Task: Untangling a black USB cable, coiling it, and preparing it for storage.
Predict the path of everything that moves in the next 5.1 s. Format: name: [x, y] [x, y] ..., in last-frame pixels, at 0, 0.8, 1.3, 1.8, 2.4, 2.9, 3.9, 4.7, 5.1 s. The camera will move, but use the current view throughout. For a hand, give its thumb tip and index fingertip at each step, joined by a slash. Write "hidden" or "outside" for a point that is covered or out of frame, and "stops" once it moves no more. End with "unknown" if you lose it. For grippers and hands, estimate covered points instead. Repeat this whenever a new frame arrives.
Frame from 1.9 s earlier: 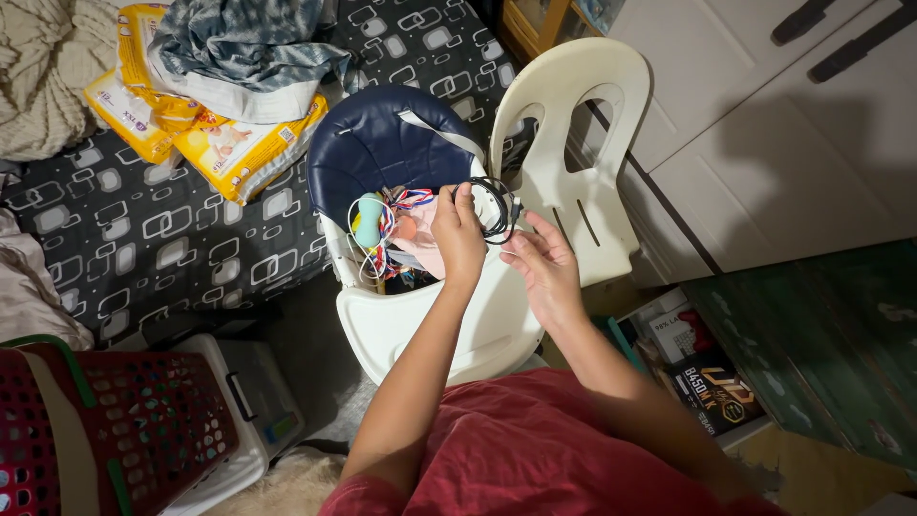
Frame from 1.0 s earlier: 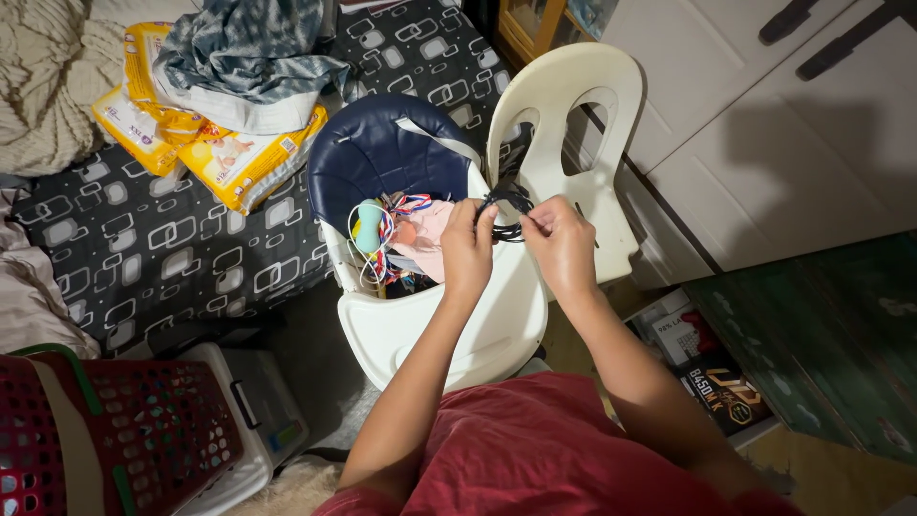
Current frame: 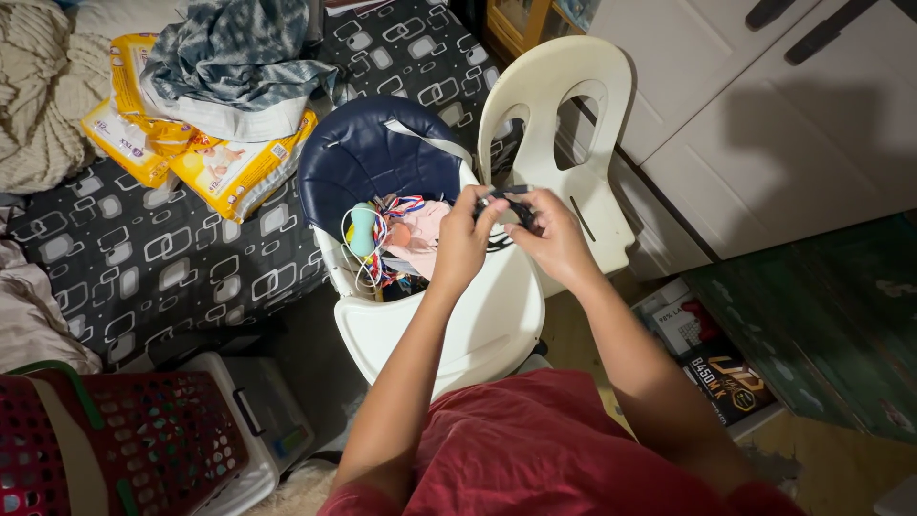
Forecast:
black USB cable: [509, 215] [488, 212] [488, 211] [497, 212] [492, 202] [470, 203] [511, 226] [518, 224] [521, 227]
left hand: [503, 202]/[491, 195] [467, 202]/[481, 208] [461, 192]/[479, 207] [479, 194]/[486, 212] [483, 193]/[482, 209] [449, 194]/[459, 201] [499, 207]/[493, 205] [504, 203]/[495, 205] [504, 209]/[504, 208]
right hand: [509, 228]/[515, 203] [519, 206]/[521, 187] [520, 210]/[511, 199] [514, 214]/[516, 197] [503, 226]/[500, 217] [549, 204]/[551, 202] [529, 219]/[518, 211] [529, 210]/[536, 194] [531, 199]/[540, 190]

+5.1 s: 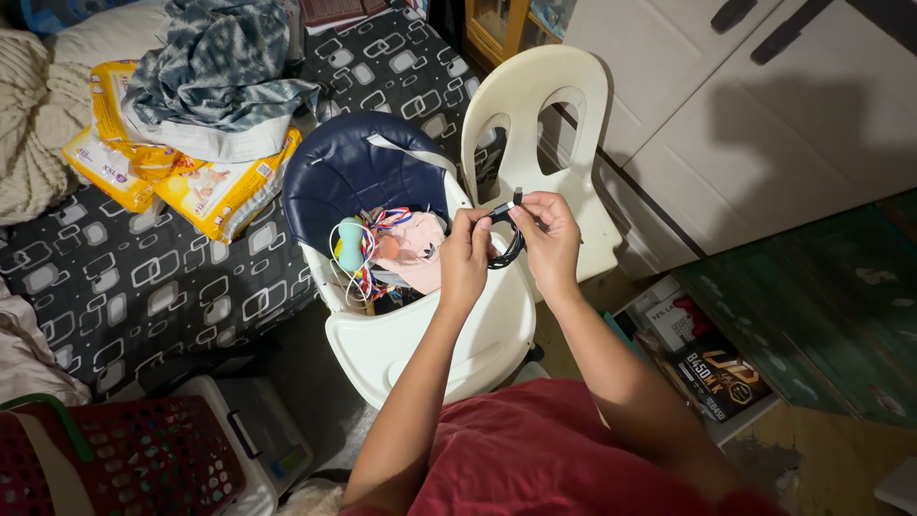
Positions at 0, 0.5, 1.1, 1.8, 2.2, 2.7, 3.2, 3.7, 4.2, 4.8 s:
black USB cable: [500, 239] [467, 244] [437, 243] [470, 255] [483, 275] [464, 292] stops
white USB cable: [352, 258] [352, 258] [358, 246] [362, 224] [330, 181] [368, 155] [416, 189] [453, 194] [451, 178] [440, 164]
left hand: [487, 220]/[488, 219] [470, 225]/[480, 211] [377, 265]/[370, 259] [384, 258]/[389, 253] [370, 222]/[373, 216] [407, 176]/[413, 160] [405, 194]/[395, 170] [429, 242]/[431, 234] [429, 247]/[420, 232] [423, 257]/[429, 256]
right hand: [514, 209]/[523, 199] [482, 235]/[481, 215] [461, 247]/[460, 226] [494, 260]/[497, 250] [513, 274]/[510, 253] [422, 262]/[415, 239] [463, 205]/[450, 204] [481, 187]/[468, 182] [491, 170]/[476, 160] [492, 168]/[480, 156]

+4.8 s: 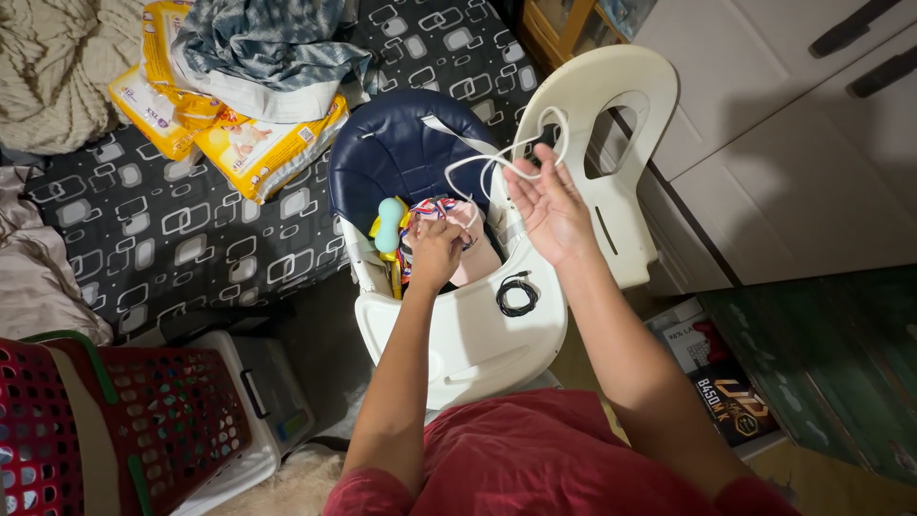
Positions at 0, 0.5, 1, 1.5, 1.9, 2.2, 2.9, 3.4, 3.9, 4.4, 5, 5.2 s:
white USB cable: [510, 158] [527, 154] [530, 156] [538, 167] [499, 189] [488, 223] [494, 217] [516, 220] [503, 192] [483, 143] [413, 176] [446, 203]
red, white and blue striped ribbon: [433, 219] [436, 220] [442, 215] [444, 211] [444, 212] [451, 214] [461, 222] [442, 200] stops
left hand: [458, 242]/[465, 242] [456, 252]/[466, 233] [466, 239]/[456, 227] [460, 234]/[451, 226] [443, 215]/[433, 209] [458, 230]/[459, 211] [468, 229]/[462, 208] [495, 205]/[504, 183] [394, 147]/[406, 156] [443, 149]/[467, 149] [387, 130]/[392, 116] [427, 154]/[436, 139]
right hand: [550, 166]/[538, 152] [574, 158]/[564, 141] [572, 166]/[561, 151] [582, 165]/[568, 147] [544, 182]/[524, 180] [493, 214]/[496, 207] [498, 212]/[491, 207] [517, 202]/[506, 198] [611, 162]/[590, 177] [505, 195]/[526, 155] [491, 209]/[488, 203] [482, 213]/[483, 208]

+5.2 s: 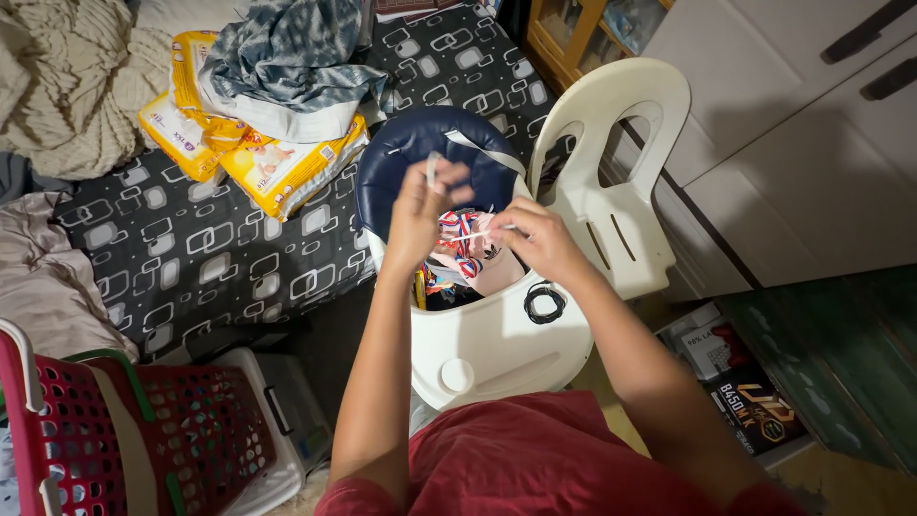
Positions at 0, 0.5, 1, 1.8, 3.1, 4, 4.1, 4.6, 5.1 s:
white USB cable: [458, 226] [508, 227] [442, 163] [509, 222] [502, 221] [494, 225] [498, 222] [505, 223] [504, 214]
left hand: [438, 179]/[447, 165] [488, 208]/[505, 228] [399, 168]/[421, 173] [495, 212]/[501, 235] [494, 215]/[499, 227] [460, 202]/[469, 227] [463, 201]/[474, 225] [470, 205]/[480, 227] [473, 194]/[484, 213]
right hand: [494, 236]/[495, 230] [506, 211]/[512, 197] [542, 190]/[536, 174] [503, 228]/[512, 214] [502, 242]/[503, 234] [529, 196]/[524, 195] [533, 190]/[518, 192] [558, 177]/[540, 175] [523, 208]/[509, 211]

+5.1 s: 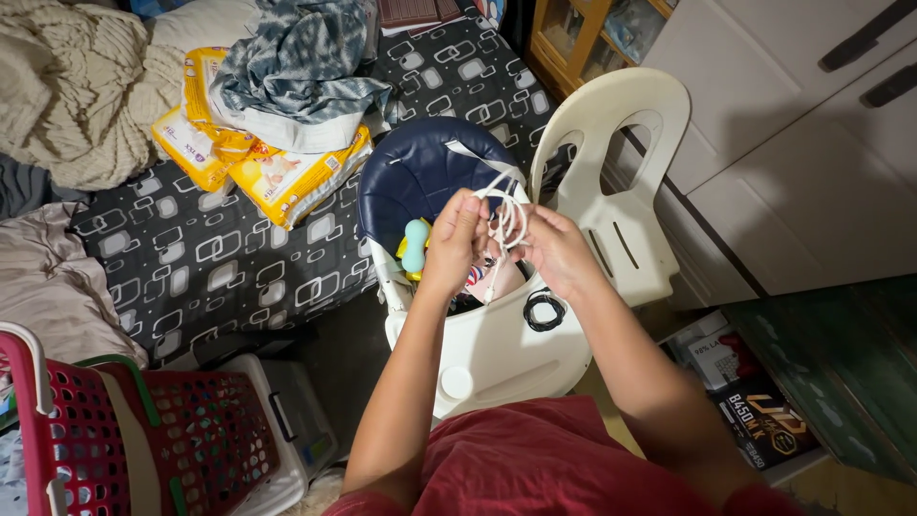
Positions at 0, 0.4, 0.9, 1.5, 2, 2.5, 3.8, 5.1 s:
white USB cable: [503, 218] [475, 195] [457, 198] [500, 205] [498, 206] [529, 200] [522, 246] [525, 236]
left hand: [472, 198]/[483, 217] [440, 189]/[459, 203] [415, 189]/[436, 198] [460, 190]/[483, 200] [462, 194]/[483, 206] [519, 215]/[506, 201] [490, 193]/[494, 175] [505, 226]/[533, 197]
right hand: [522, 213]/[508, 215] [493, 255]/[489, 226] [550, 236]/[546, 221] [528, 228]/[513, 213] [532, 230]/[514, 219] [539, 218]/[526, 210] [525, 226]/[518, 204] [536, 226]/[542, 197]

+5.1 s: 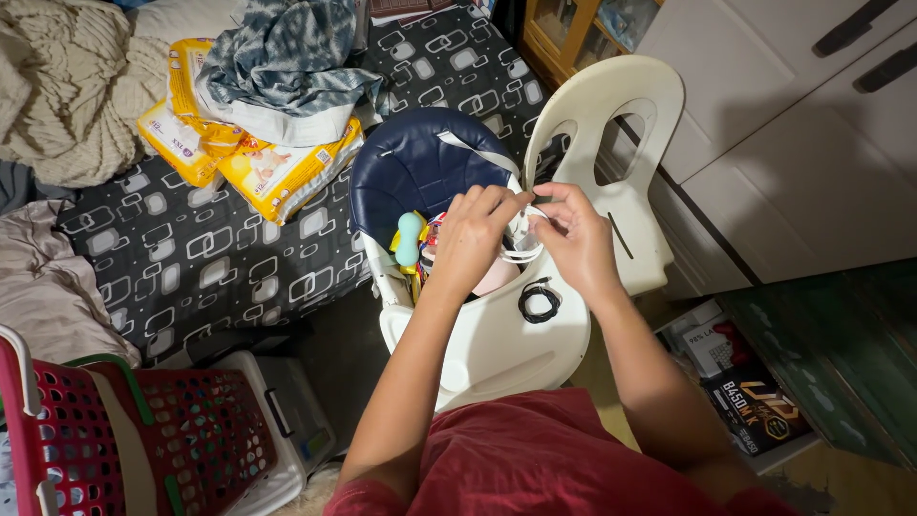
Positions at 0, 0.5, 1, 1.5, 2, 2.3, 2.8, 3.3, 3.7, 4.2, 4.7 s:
black USB cable: [539, 302] [539, 302] [539, 302] [539, 302] [539, 302] [539, 302] [539, 302] [539, 302] [551, 297] [567, 301] [654, 339]
white USB cable: [521, 232] [525, 227] [528, 229] [526, 226] [523, 225] [531, 227] [546, 272] [548, 296] [549, 298] [565, 300] [649, 338]
left hand: [501, 222]/[530, 193] [509, 213]/[515, 200] [517, 209]/[517, 207] [519, 226]/[515, 202] [508, 215]/[509, 194] [521, 224]/[517, 207] [531, 271]/[530, 263] [539, 294]/[532, 285] [541, 297]/[532, 283] [554, 298]/[554, 286] [641, 326]/[657, 317]
right hand: [533, 222]/[539, 192] [534, 222]/[535, 203] [530, 212]/[543, 195] [547, 209]/[559, 204] [545, 212]/[552, 208] [547, 209]/[551, 203] [566, 253]/[558, 255] [564, 281]/[567, 280] [566, 297]/[569, 290] [579, 310]/[579, 300] [664, 346]/[680, 323]

